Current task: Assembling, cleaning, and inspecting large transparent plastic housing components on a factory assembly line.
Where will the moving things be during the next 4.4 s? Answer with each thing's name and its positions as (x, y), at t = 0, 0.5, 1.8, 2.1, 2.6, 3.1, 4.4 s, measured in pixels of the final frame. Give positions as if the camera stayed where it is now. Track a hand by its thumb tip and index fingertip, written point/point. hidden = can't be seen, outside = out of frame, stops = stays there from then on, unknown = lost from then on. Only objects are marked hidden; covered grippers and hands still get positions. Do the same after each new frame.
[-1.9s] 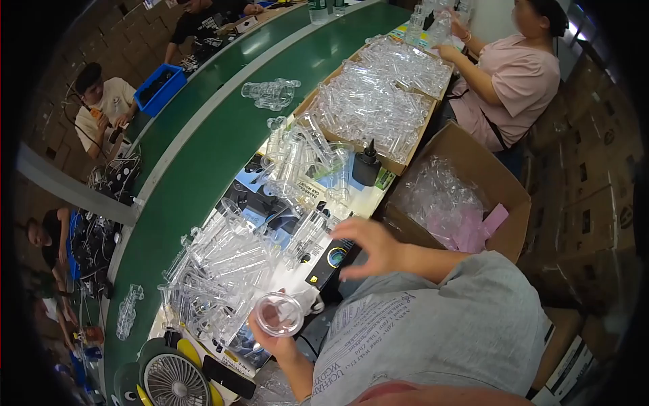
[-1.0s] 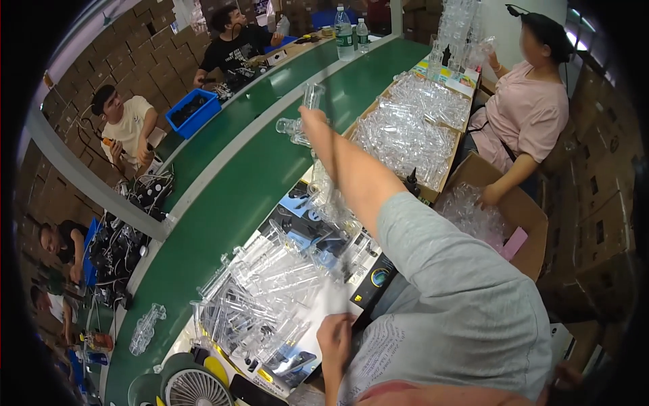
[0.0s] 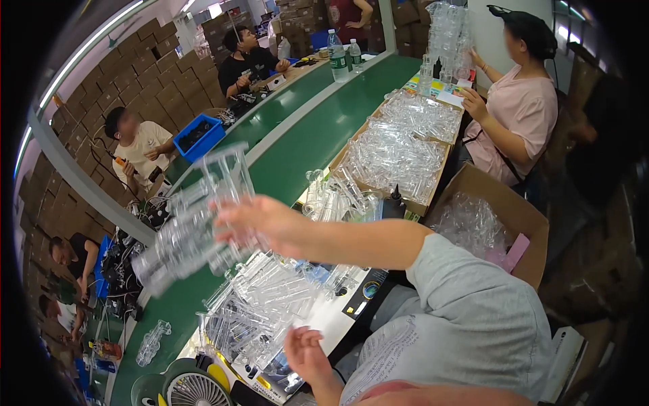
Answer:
clear flanged plastic barrel: (233, 193) (296, 283) (324, 292) (323, 319) (324, 328) (324, 327) (331, 360)
large clear plastic housing: (185, 239) (254, 331) (267, 387) (255, 371) (261, 368) (262, 367) (304, 386)
left hand: (313, 345)/(299, 327) (251, 380)/(260, 358) outside/(201, 378) outside/(191, 378) outside/(195, 376) (213, 403)/(202, 371) outside
right hand: (225, 211)/(215, 207) (307, 323)/(280, 306) (340, 317)/(315, 283) (344, 330)/(309, 305) (347, 333)/(311, 316) (346, 333)/(311, 317) (345, 356)/(317, 348)

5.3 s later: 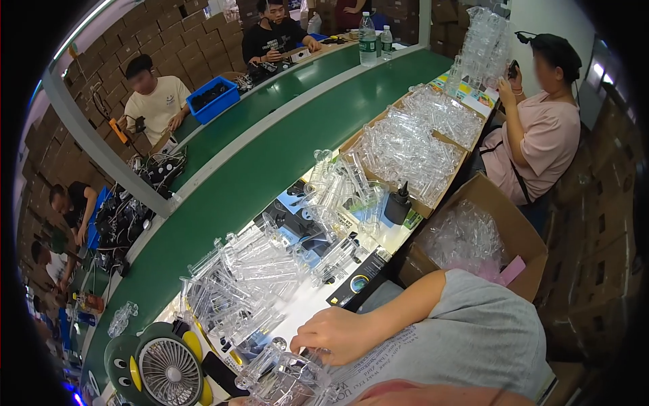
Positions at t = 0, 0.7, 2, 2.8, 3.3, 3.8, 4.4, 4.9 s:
clear flanged plastic barrel: (307, 357) (289, 307) (250, 165) (252, 165) (236, 188) stops
large clear plastic housing: (280, 383) (257, 359) (204, 201) (214, 197) (201, 220) stops
left hand: outside/(209, 394) outside/(209, 399) (277, 405)/(273, 394) (284, 379)/(282, 377) (291, 347)/(293, 346) (287, 359)/(290, 359) (252, 399)/(244, 396) (240, 399)/(234, 395)
right hand: (325, 352)/(299, 350) (316, 320)/(267, 294) (246, 181)/(227, 168) (253, 174)/(233, 162) (223, 172)/(204, 158) (229, 221)/(204, 166) (317, 314)/(325, 318) (310, 319)/(320, 319)

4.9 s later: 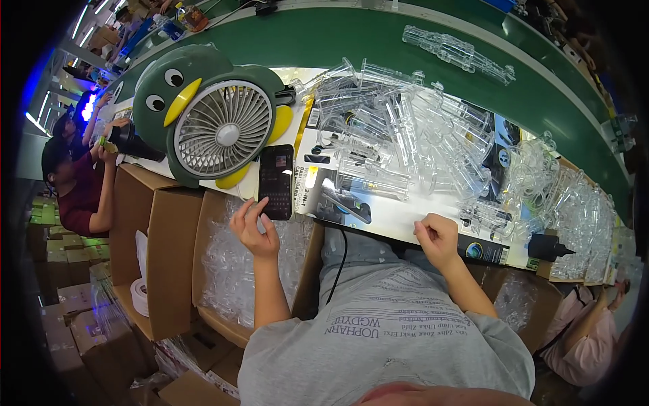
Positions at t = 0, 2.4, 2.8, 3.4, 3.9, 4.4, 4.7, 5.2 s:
left hand: (261, 213)/(260, 204) (270, 219)/(271, 210) (288, 200)/(281, 188) (275, 200)/(266, 186) (316, 209)/(320, 191) (309, 198)/(319, 182) (308, 205)/(317, 189) (474, 239)/(490, 223)
right hand: (415, 225)/(420, 234) (416, 222)/(419, 232) (416, 222)/(418, 232) (413, 225)/(418, 234) (424, 240)/(429, 248) (555, 248)/(554, 249) (549, 277)/(553, 279) (527, 236)/(532, 245)

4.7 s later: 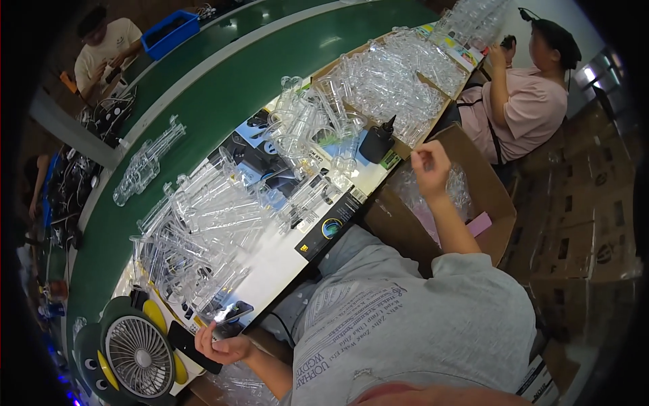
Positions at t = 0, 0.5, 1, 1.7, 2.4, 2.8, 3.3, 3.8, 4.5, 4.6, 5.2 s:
black glue bottle: (376, 143) (372, 142) (395, 135) (303, 53) (285, 38) (296, 44) (298, 85) (291, 86) (276, 81) (305, 67) (281, 80)
clear flanged plastic barrel: (309, 201) (309, 201) (305, 190) (293, 210) (163, 174) (164, 175) (172, 169) (172, 171) (158, 173) (159, 172) (166, 176)
left hand: (213, 345)/(206, 330) (319, 224)/(310, 203) (305, 207)/(302, 186) (314, 229)/(277, 198) (196, 179)/(168, 152) (193, 176)/(162, 154) (199, 165)/(162, 141) (198, 168)/(161, 145) (180, 168)/(145, 150) (181, 168)/(146, 149) (186, 173)/(150, 151)
right hand: (412, 149)/(417, 145) (363, 151)/(377, 148) (383, 145)/(385, 129) (310, 63)/(303, 44) (313, 17)/(299, 20) (301, 25)/(284, 18) (291, 84)/(289, 45) (284, 81)/(280, 44) (243, 90)/(244, 64) (287, 62)/(288, 33) (278, 63)/(269, 44)

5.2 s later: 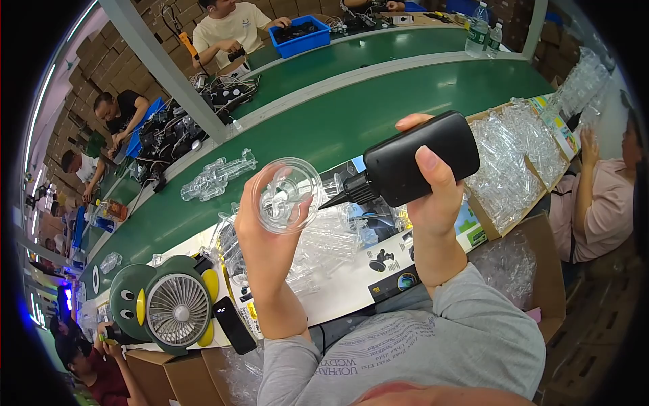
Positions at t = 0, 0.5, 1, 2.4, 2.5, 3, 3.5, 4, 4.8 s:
clear flanged plastic barrel: (288, 195) (287, 197) (285, 198) (284, 204) (284, 204) (283, 209) (294, 239) (306, 268) (314, 270)
right hand: (422, 152)/(415, 122) (422, 153)/(415, 120) (425, 149)/(417, 119) (429, 141)/(425, 114) (429, 141)/(425, 114) (425, 142)/(417, 116) (427, 144)/(412, 119) (422, 156)/(404, 125) (420, 157)/(403, 126)

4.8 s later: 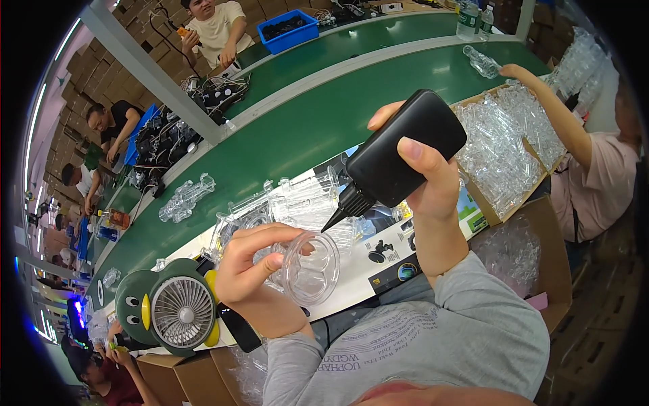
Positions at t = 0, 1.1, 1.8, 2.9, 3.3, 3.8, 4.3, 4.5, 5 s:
black glue bottle: (404, 151) (402, 154) (399, 153) (422, 134) (348, 151) (352, 175) (358, 178) stops
clear flanged plastic barrel: (307, 266) (321, 254) (318, 252) (257, 226) (259, 236) (259, 239) (268, 212) (317, 200) (400, 74)
left hand: (283, 260)/(303, 235) (309, 248)/(317, 228) (308, 245)/(313, 226) (232, 231)/(242, 202) (234, 243)/(242, 212) (233, 245)/(240, 212) (247, 221)/(241, 187) (308, 222)/(295, 181) (304, 230)/(242, 173)
right hand: (404, 145)/(386, 114) (401, 153)/(383, 118) (400, 148)/(380, 117) (426, 131)/(423, 113) (355, 154)/(340, 140) (365, 158)/(350, 156) (410, 169)/(385, 149) (360, 245)/(331, 179) (382, 91)/(379, 67)

